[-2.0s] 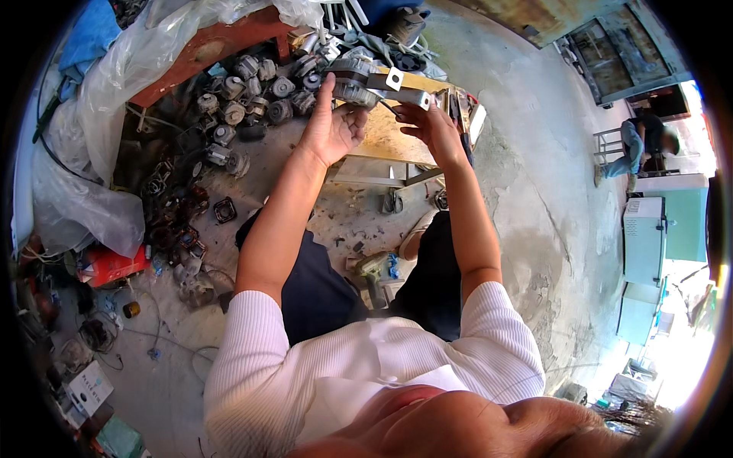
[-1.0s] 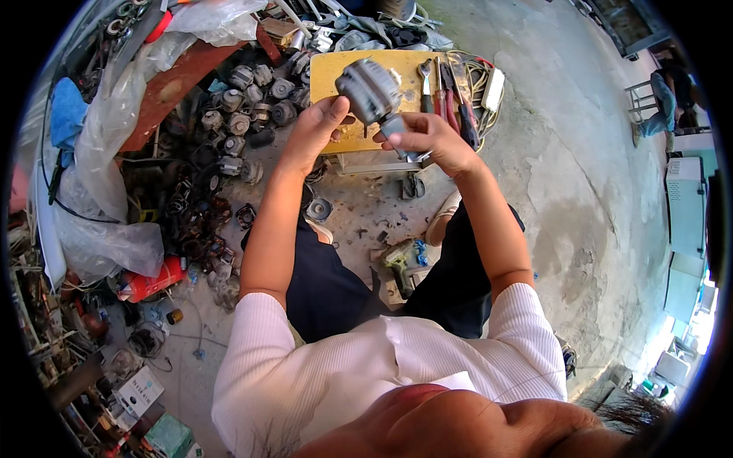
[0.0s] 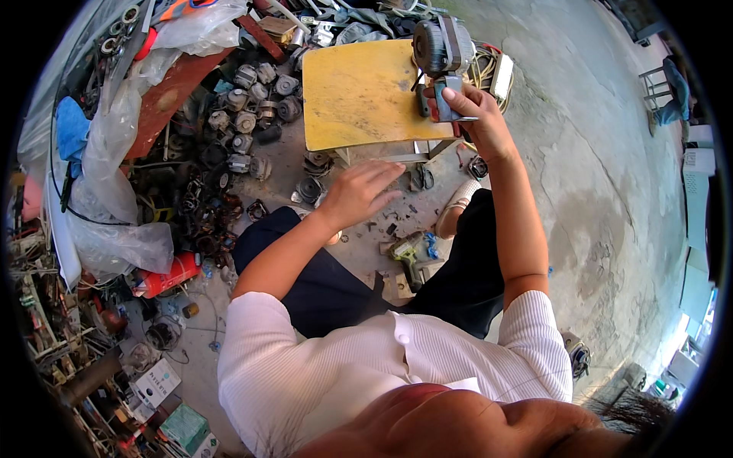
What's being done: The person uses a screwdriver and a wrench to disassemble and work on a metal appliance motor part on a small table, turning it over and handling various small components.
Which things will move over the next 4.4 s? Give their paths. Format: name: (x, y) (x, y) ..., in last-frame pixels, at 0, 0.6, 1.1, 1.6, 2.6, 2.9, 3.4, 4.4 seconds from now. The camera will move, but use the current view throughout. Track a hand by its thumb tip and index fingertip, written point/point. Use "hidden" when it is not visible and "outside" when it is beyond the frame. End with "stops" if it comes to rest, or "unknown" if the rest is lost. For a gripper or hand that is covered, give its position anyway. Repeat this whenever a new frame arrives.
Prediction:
grey metal motor with bracket: (442, 48) (342, 83) (333, 94) (333, 94) (330, 95) (333, 95) (333, 93) (324, 106)
ratchet wrench with black handle: (415, 71) (415, 71) (415, 71) (417, 74) (398, 106) stops
black-handled screwdriver: (461, 100) (461, 100) (461, 100) (461, 105) (460, 116) (460, 106) (428, 91) (399, 123)
left hand: (396, 190)/(402, 164) (299, 95)/(283, 77) (281, 84)/(261, 65) (283, 83)/(270, 71) (346, 105)/(307, 69) (345, 118)/(304, 82) (351, 114)/(309, 84) (340, 113)/(300, 81)
right hand: (444, 90)/(432, 96) (357, 124)/(380, 109) (389, 79)/(406, 75) (414, 89)/(433, 82) (440, 74)/(448, 76) (452, 104)/(470, 92) (432, 97)/(428, 82) (418, 142)/(406, 116)

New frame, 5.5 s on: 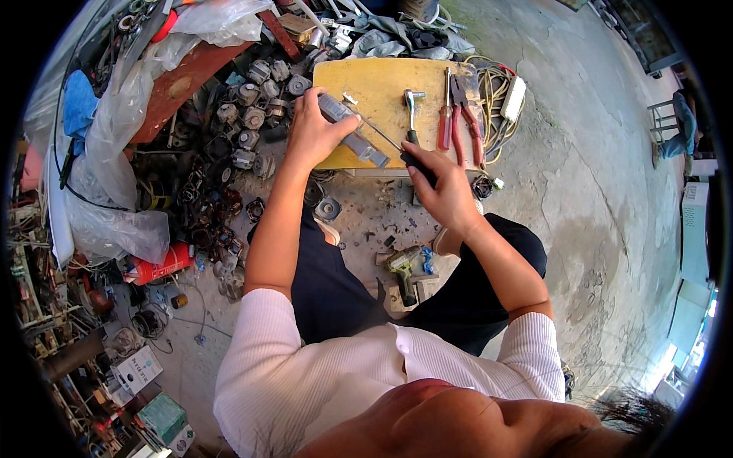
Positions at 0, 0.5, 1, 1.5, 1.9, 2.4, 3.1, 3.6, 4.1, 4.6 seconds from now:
black-handled screwdriver: (403, 152) (386, 165) (392, 153) (397, 154) (398, 154) (382, 144) (409, 150) (422, 155) (412, 158) (413, 160)
left hand: (356, 119)/(321, 90) (348, 124)/(319, 92) (355, 119)/(318, 91) (359, 121)/(318, 92) (361, 122)/(318, 91) (373, 130)/(333, 92) stops
right hand: (414, 173)/(409, 144) (395, 188)/(387, 163) (403, 172)/(393, 150) (410, 172)/(400, 148) (408, 172)/(398, 154) (391, 163)/(388, 139) (422, 168)/(412, 146) (435, 174)/(423, 151) (426, 176)/(417, 154) (424, 178)/(415, 151)

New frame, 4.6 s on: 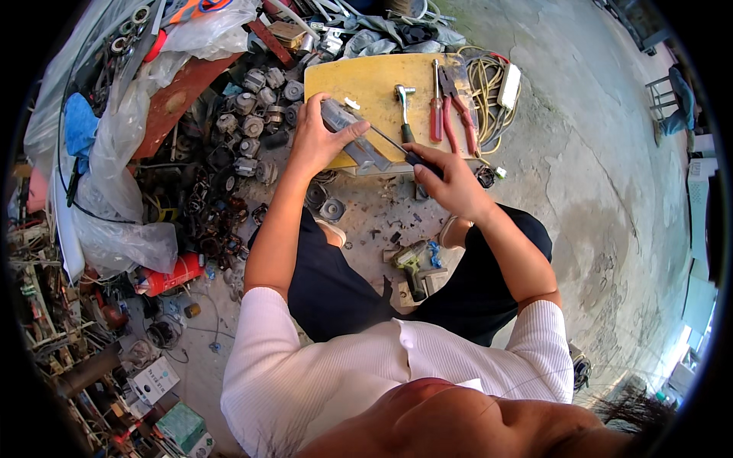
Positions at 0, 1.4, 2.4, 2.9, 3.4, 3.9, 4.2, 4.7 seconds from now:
grey metal motor with bracket: (340, 121) (367, 133) (368, 132) (370, 131) (368, 129) (367, 129) (365, 125) (371, 128)
black-handled screwdriver: (407, 153) (432, 175) (433, 177) (425, 183) (436, 171) (422, 183) (416, 180) (438, 174)
left hand: (368, 127)/(325, 95) (398, 149)/(342, 108) (400, 145)/(348, 111) (400, 140)/(353, 111) (399, 136)/(351, 107) (394, 134)/(347, 106) (393, 127)/(348, 105) (401, 135)/(353, 109)
right hand: (419, 170)/(408, 144) (441, 198)/(432, 171) (444, 193)/(432, 168) (431, 199)/(424, 172) (443, 185)/(430, 161) (428, 195)/(421, 170) (419, 199)/(415, 169) (443, 185)/(447, 159)

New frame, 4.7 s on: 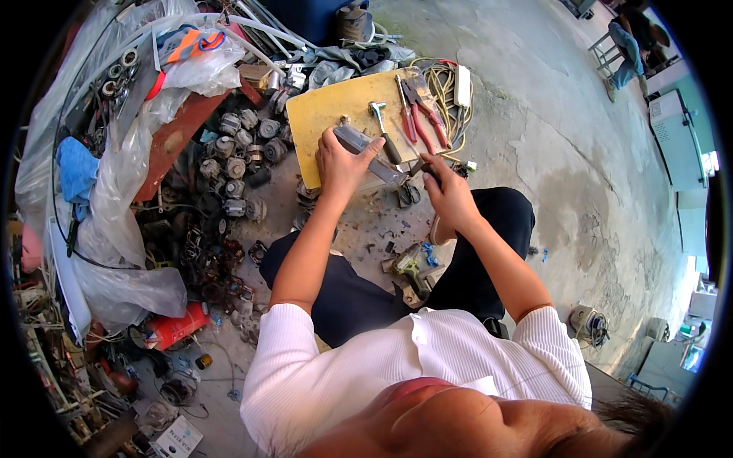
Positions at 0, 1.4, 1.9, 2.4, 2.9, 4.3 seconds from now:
grey metal motor with bracket: (354, 143) (353, 146) (335, 131) (323, 134) (318, 149) (315, 122)
ratchet wrench with black handle: (385, 133) (385, 133) (384, 122) (378, 107) (394, 97) (358, 116)
black-handled screwdriver: (421, 165) (387, 88) stops
left hand: (382, 144)/(335, 129) (370, 164)/(332, 136) (354, 146)/(311, 122) (339, 154)/(300, 125) (327, 143)/(290, 114) (299, 108)/(319, 108)
right hand: (426, 178)/(424, 156) (378, 91)/(381, 77) (378, 107)/(393, 106) (372, 107)/(383, 113) (389, 102)/(389, 112) (373, 127)/(359, 104)

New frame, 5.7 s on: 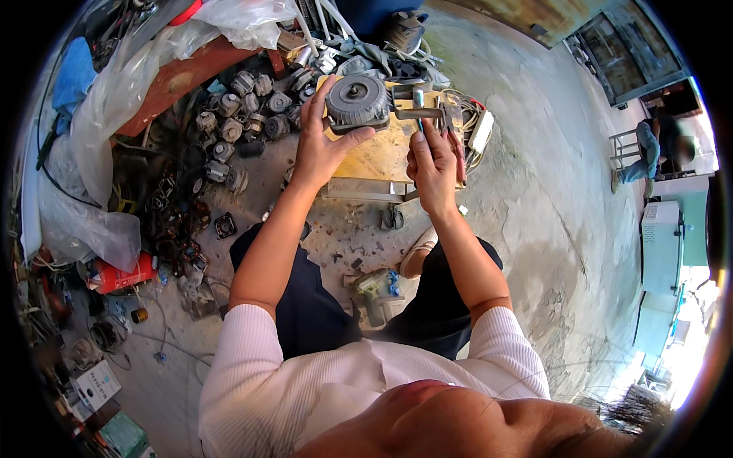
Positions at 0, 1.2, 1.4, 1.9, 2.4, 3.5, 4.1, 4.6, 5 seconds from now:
grey metal motor with bracket: (357, 103) (342, 118) (341, 121) (337, 127) (333, 120) (335, 140) stops
ratchet wrench with black handle: (420, 126) (410, 129) (409, 130) (399, 133) (396, 133) (393, 152) (380, 165) (381, 152) (378, 153)
left hand: (373, 131)/(330, 78) (372, 151)/(317, 88) (370, 150)/(322, 92) (367, 151)/(320, 104) (357, 129)/(320, 101) (354, 145)/(315, 117) (351, 165)/(343, 125) stops
right hand: (415, 135)/(416, 117) (409, 143)/(404, 121) (410, 143)/(405, 120) (401, 143)/(392, 124) (396, 140)/(391, 122) (385, 154)/(377, 143) (364, 150)/(367, 155) (369, 155)/(369, 149) (369, 155)/(369, 147)

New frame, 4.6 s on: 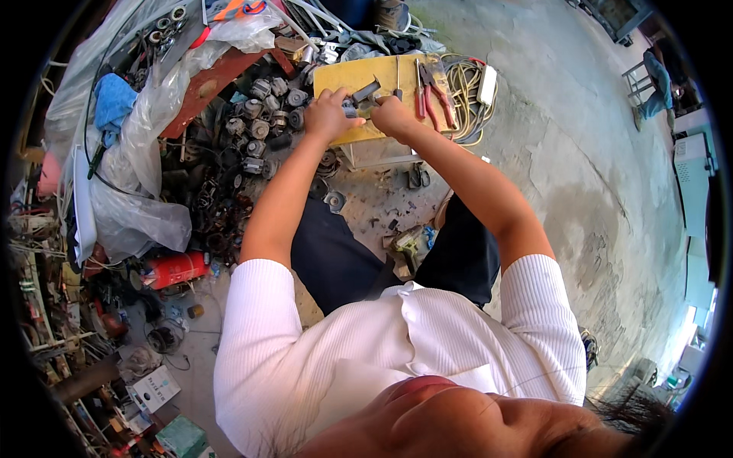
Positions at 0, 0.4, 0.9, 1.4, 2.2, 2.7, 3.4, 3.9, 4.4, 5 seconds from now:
right hand: (371, 112)/(372, 110) (370, 112)/(372, 108) (374, 115)/(373, 107) (375, 120)/(375, 108) (375, 134)/(378, 110) (373, 121)/(375, 111) (372, 124)/(375, 110) (376, 135)/(380, 110) (362, 106)/(367, 115) (382, 143)/(383, 111)

